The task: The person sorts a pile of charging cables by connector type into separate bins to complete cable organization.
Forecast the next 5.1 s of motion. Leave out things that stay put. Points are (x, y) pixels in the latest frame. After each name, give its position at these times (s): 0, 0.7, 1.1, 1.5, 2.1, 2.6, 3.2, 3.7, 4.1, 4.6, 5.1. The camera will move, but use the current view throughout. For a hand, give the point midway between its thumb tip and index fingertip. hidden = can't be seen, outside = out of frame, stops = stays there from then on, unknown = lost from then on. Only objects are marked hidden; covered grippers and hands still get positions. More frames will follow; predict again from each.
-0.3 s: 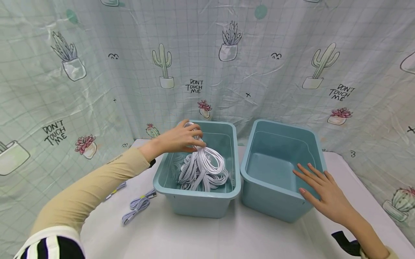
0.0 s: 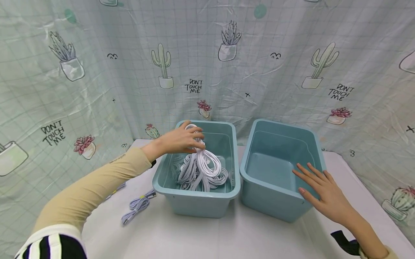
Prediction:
coiled white cable: (204, 156) (206, 169) stops
left hand: (198, 152) (198, 150) (186, 150) (168, 149) (143, 162) (134, 174) (135, 199) (136, 206) stops

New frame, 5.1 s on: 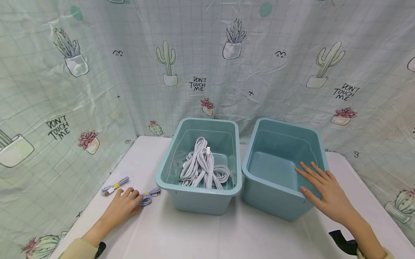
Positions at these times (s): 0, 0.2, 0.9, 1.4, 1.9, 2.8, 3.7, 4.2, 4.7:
bundled purple cable: (141, 204) (140, 204) (138, 190) (139, 176) (141, 159) (183, 131) (233, 129) (259, 135) (285, 134)
left hand: (137, 203) (136, 201) (137, 190) (137, 179) (140, 162) (182, 133) (231, 128) (258, 134) (284, 132)

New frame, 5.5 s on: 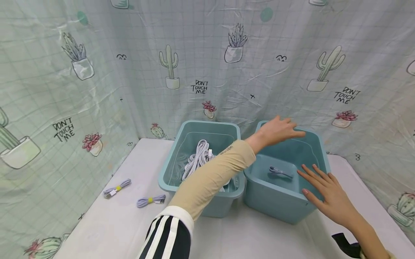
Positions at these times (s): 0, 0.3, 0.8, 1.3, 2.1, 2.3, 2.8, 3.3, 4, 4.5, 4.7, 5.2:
left hand: (295, 137) (289, 136) (263, 133) (243, 135) (188, 138) (174, 140) (150, 154) (141, 174) (148, 194) (152, 200) stops

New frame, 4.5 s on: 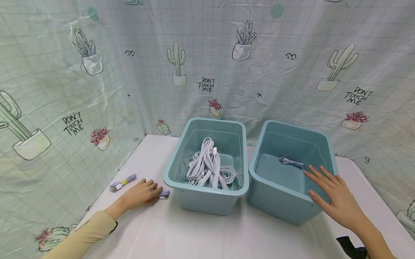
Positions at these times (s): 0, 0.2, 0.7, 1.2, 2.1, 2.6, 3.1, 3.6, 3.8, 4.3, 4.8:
purple cable with yellow tie: (160, 194) (160, 194) (161, 194) (158, 192) (147, 177) (147, 164) (152, 150) (165, 139) (175, 136) (206, 136) (228, 141)
left hand: (157, 196) (158, 196) (158, 196) (154, 193) (144, 178) (141, 165) (145, 150) (159, 140) (169, 138) (199, 135) (221, 136)

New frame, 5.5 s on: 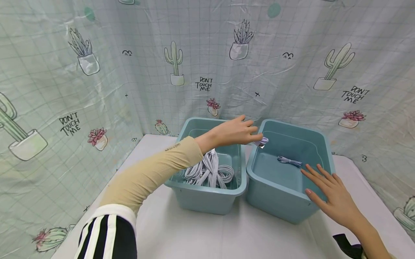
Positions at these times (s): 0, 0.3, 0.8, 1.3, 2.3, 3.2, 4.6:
purple cable with yellow tie: (261, 141) (270, 138) (284, 141) (291, 143) (277, 163) stops
left hand: (253, 137) (263, 136) (278, 139) (287, 140) (285, 134) (247, 134) (154, 138)

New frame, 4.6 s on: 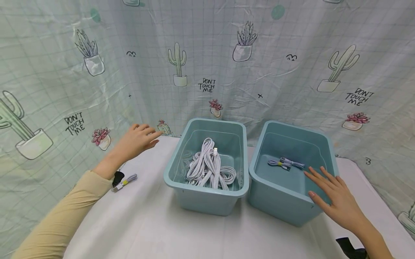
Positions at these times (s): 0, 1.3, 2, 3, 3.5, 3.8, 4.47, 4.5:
purple cable with yellow tie: (124, 182) (124, 182) (130, 179) (130, 176) (134, 168) (138, 163) (148, 147) (149, 146)
left hand: (157, 138) (127, 168) (128, 181) (129, 176) (130, 169) (134, 164) (143, 148) (144, 147)

